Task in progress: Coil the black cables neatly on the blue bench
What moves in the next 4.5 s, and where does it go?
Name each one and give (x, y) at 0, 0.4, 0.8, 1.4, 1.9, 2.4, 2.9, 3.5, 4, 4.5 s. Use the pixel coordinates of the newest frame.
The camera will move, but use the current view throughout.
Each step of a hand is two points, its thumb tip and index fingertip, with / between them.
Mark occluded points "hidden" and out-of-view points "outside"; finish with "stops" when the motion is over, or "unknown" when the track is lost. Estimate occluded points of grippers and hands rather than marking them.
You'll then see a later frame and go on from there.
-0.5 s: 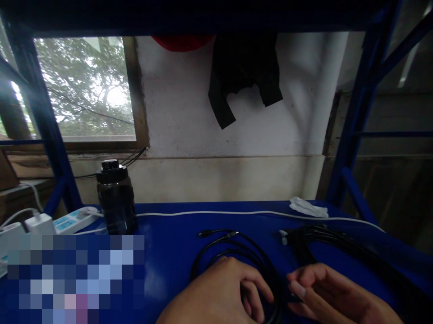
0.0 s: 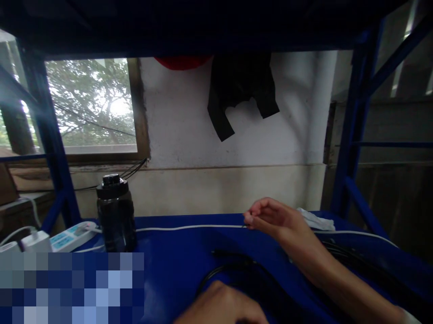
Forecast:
black cable with metal plugs: (240, 283) (236, 285) (235, 290) (235, 295) (235, 297) (235, 297) (235, 297) (235, 297) (235, 297) (235, 293)
small black twist tie: (244, 221) (220, 223) (217, 227) (216, 228) (211, 226) (210, 226) (214, 221) (211, 225) (190, 236) hidden
left hand: outside/(261, 321) (233, 261)/(224, 250) (229, 263)/(226, 260) (227, 255)/(222, 256) (212, 233)/(213, 232) (209, 232)/(212, 230) (216, 222)/(218, 224) (213, 221)/(209, 226) (193, 233)/(196, 237) (185, 234)/(189, 240)
right hand: (244, 215)/(251, 215) (220, 226)/(220, 224) (219, 230)/(217, 228) (218, 231)/(213, 229) (215, 226)/(213, 223) (215, 226)/(213, 224) (216, 219)/(219, 217) (212, 228)/(212, 229) (207, 242)/(210, 245) (206, 292)/(208, 258)

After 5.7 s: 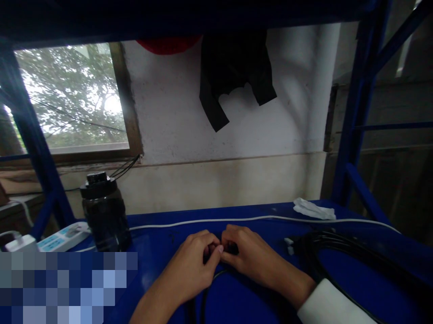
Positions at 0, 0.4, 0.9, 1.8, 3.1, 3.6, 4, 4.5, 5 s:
black cable with metal plugs: (235, 290) (236, 289) (221, 280) (230, 286) (229, 296) (230, 296) (228, 296) (227, 296) (226, 293)
left hand: (220, 247)/(224, 256) (213, 254)/(219, 254) (194, 241)/(203, 237) (203, 235)/(210, 239) (221, 255)/(217, 250) (218, 251)/(216, 248) (216, 251)/(215, 248) (214, 247)/(211, 247) (213, 244)/(208, 249)
right hand: (218, 253)/(225, 253) (217, 249)/(224, 242) (230, 234)/(221, 228) (220, 247)/(221, 238) (221, 247)/(224, 246) (221, 248)/(223, 247) stops

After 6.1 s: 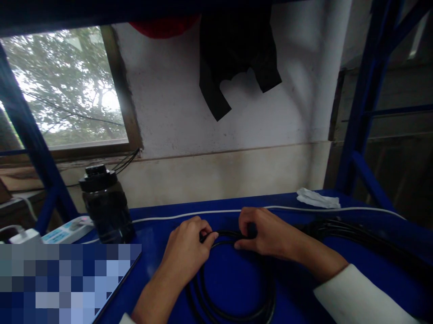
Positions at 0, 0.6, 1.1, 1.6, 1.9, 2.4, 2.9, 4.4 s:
left hand: (215, 233)/(213, 238) (215, 234)/(212, 239) (216, 233)/(214, 238) (218, 235)/(216, 239) (223, 239)/(224, 234) (224, 231)/(227, 235) (218, 225)/(221, 230) (199, 227)/(203, 229)
right hand: (238, 245)/(245, 239) (238, 253)/(240, 245) (240, 251)/(243, 249) (230, 220)/(233, 228) (227, 222)/(230, 231) (225, 227)/(225, 233) (224, 227)/(223, 227) (222, 244)/(220, 232)

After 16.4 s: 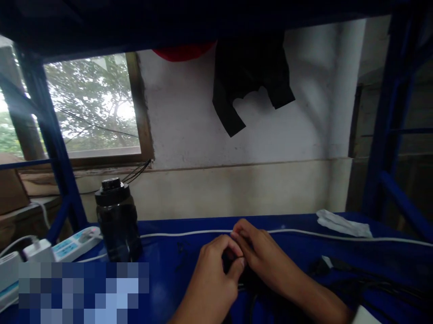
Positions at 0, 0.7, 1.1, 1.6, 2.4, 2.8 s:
black cable coil with pale plugs: (249, 297) (254, 302) (254, 303) stops

